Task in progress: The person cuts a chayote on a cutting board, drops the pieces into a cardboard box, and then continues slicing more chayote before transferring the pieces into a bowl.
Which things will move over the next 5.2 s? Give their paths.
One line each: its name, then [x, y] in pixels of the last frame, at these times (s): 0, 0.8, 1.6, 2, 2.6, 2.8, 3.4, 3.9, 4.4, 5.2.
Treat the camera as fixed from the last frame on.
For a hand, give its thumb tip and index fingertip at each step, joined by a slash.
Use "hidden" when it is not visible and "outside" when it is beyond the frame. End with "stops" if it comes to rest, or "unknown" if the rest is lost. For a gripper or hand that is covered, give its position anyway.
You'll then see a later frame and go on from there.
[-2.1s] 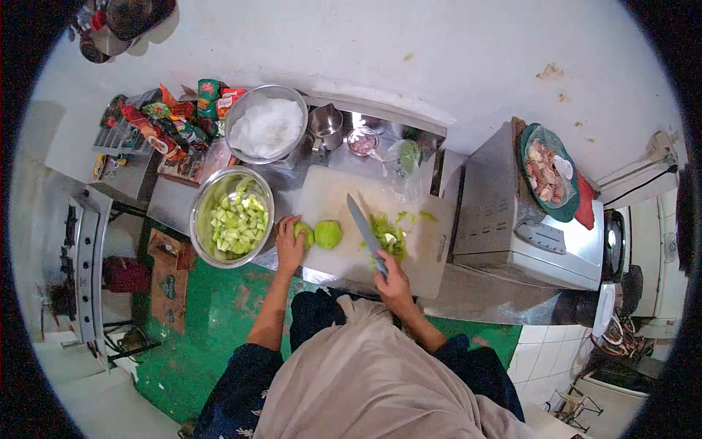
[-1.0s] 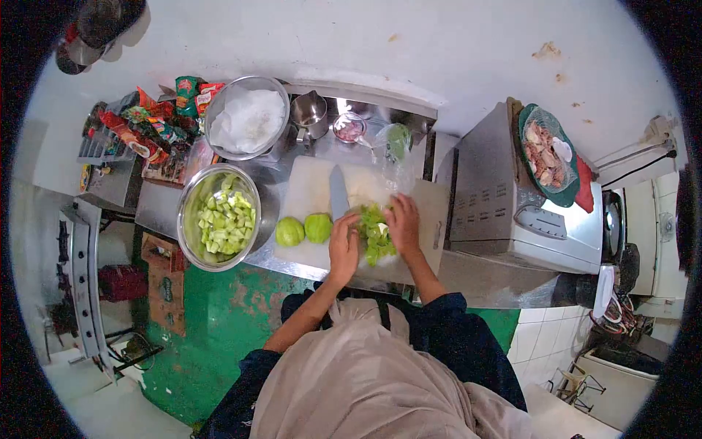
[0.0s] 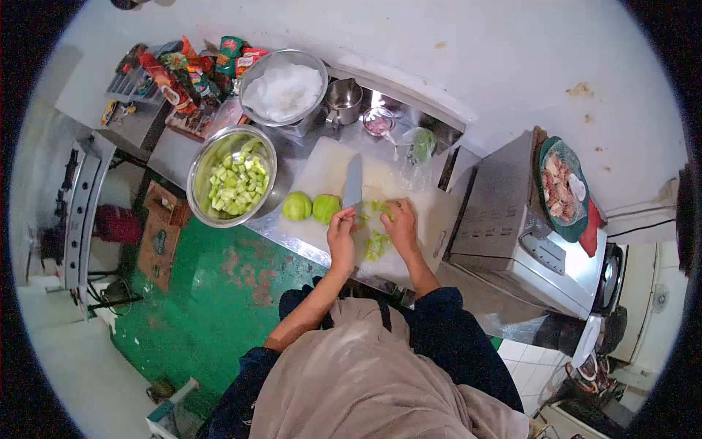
handful of chayote peel scraps: [375, 217] [396, 219] [161, 265] [146, 244] [165, 211] [163, 207] [173, 207] [173, 207] [173, 207] hidden
left hand: [348, 218]/[352, 210] [362, 214]/[378, 202] [122, 284]/[126, 268] [115, 256]/[117, 245] [140, 210]/[141, 206] [144, 208]/[147, 203] [143, 211]/[146, 206] [135, 220]/[141, 217] [130, 216]/[139, 216] [285, 266]/[298, 266]
right hand: [386, 215]/[389, 203] [397, 209]/[389, 200] [128, 269]/[127, 267] [115, 243]/[115, 244] [145, 202]/[147, 205] [142, 193]/[144, 195] [152, 197]/[153, 199] [149, 204]/[150, 203] [204, 247]/[209, 248] [343, 263]/[348, 259]

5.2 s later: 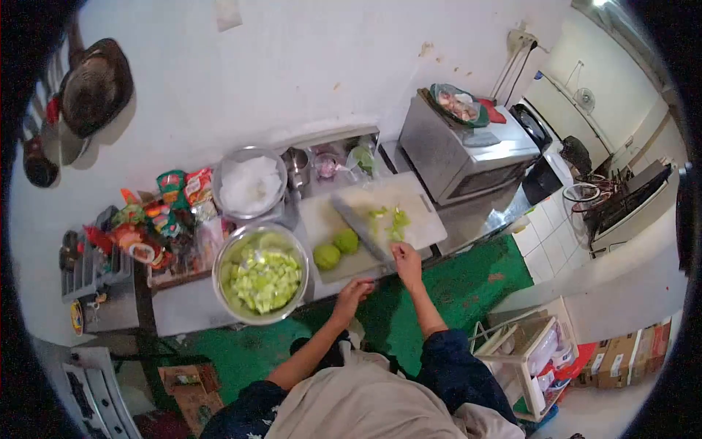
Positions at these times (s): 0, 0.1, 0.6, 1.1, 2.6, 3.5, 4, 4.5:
left hand: [365, 286]/[370, 282] [381, 269]/[384, 264] [376, 260]/[378, 249] [382, 249]/[378, 240] [404, 235]/[394, 224] [402, 236]/[391, 225] [391, 240]/[383, 229] [385, 234]/[380, 228]
right hand: [395, 249]/[394, 246] [389, 230]/[388, 225] [377, 226]/[373, 220] [383, 235]/[377, 230] [404, 216]/[398, 212] [402, 229]/[394, 214] [401, 233]/[392, 226] [400, 216]/[394, 214]

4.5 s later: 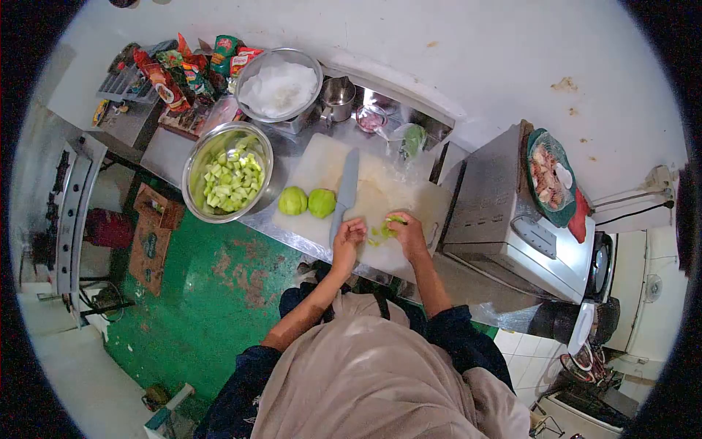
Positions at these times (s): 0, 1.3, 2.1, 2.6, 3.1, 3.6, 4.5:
small pile of chayote scraps: [389, 225] [161, 263] [166, 214] [160, 208] stops
left hand: [358, 230]/[360, 220] [122, 265]/[123, 251] [133, 209]/[135, 203] [135, 220]/[139, 209] [133, 220]/[137, 210] [132, 221]/[140, 215] [119, 235]/[128, 231]
right hand: [389, 226]/[387, 219] [118, 264]/[117, 261] [145, 206]/[149, 206] [139, 201]/[141, 203] [147, 206]/[151, 205] [147, 205]/[148, 206] [129, 202]/[131, 202]

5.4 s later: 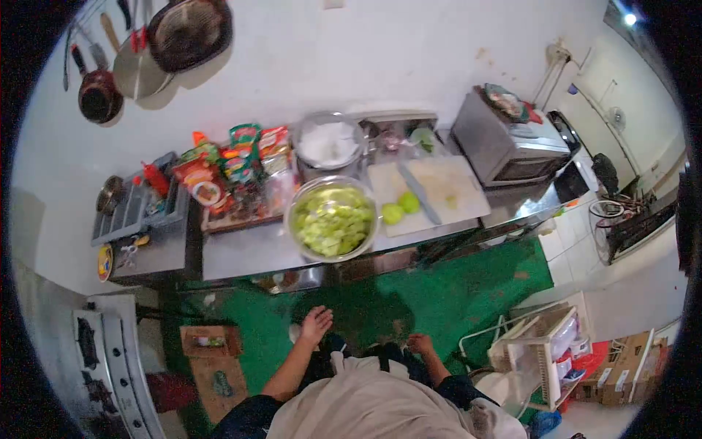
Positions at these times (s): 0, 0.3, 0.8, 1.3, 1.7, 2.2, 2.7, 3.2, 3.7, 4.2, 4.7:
tiny chayote bits: [451, 201] [451, 201] [450, 201] [451, 204] [452, 202] [453, 200] [453, 198] [454, 196] [455, 194] [455, 191] [419, 236]
left hand: [314, 309]/[322, 307] [412, 260]/[416, 260] [444, 204]/[448, 207] [434, 192]/[435, 191] [434, 199]/[434, 197] [434, 208]/[432, 206] [444, 203]/[443, 200] [447, 202]/[445, 200] [449, 204]/[447, 201] [446, 196]/[447, 192] [404, 239]/[401, 227]
right hand: [405, 339]/[404, 335] [454, 250]/[450, 253] [451, 197]/[450, 195] [450, 197]/[446, 196] [452, 206]/[448, 203] [461, 208]/[455, 206] [455, 197]/[451, 195] [457, 200]/[452, 199] [452, 194]/[450, 192] [456, 187]/[454, 187] [421, 242]/[416, 243]

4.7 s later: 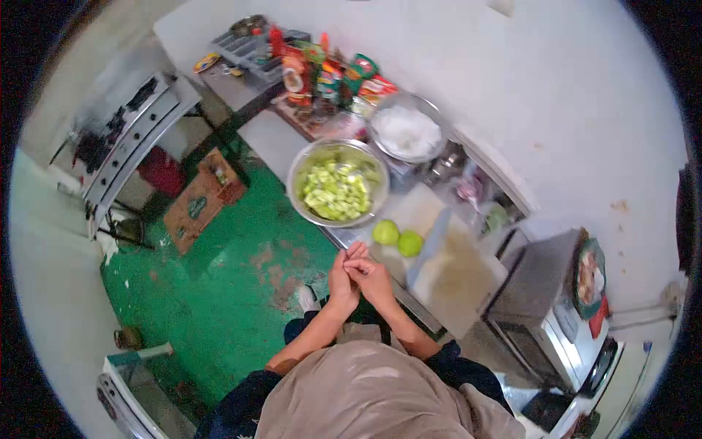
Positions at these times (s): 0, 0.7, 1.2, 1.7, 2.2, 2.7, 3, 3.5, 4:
tiny chayote bits: [354, 264] [188, 208] hidden hidden hidden hidden hidden hidden hidden
left hand: [341, 251]/[357, 244] [185, 204]/[193, 196] [187, 168]/[195, 165] [188, 158]/[198, 158] [191, 167]/[199, 169] [174, 178]/[180, 180] [179, 174]/[184, 175] [252, 223]/[264, 233] [388, 265]/[404, 247]
right hand: [347, 269]/[345, 265] [183, 205]/[182, 205] [190, 163]/[189, 165] [216, 168]/[218, 169] [214, 169]/[215, 170] [219, 189]/[222, 190] [240, 226]/[244, 225] [266, 274]/[273, 269] [404, 284]/[412, 282]

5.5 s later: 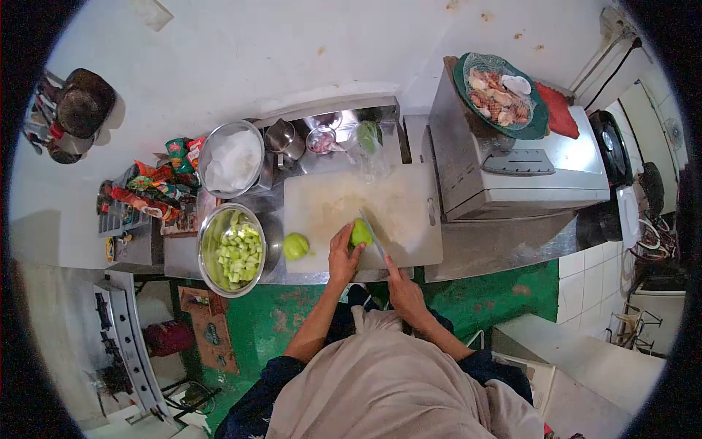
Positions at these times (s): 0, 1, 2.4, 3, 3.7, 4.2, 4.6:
right hand: [390, 281]/[391, 258] [387, 277]/[387, 255] [385, 275]/[383, 253] [387, 277]/[381, 255] [383, 279]/[375, 257] [382, 269]/[372, 249] [379, 274]/[372, 253]

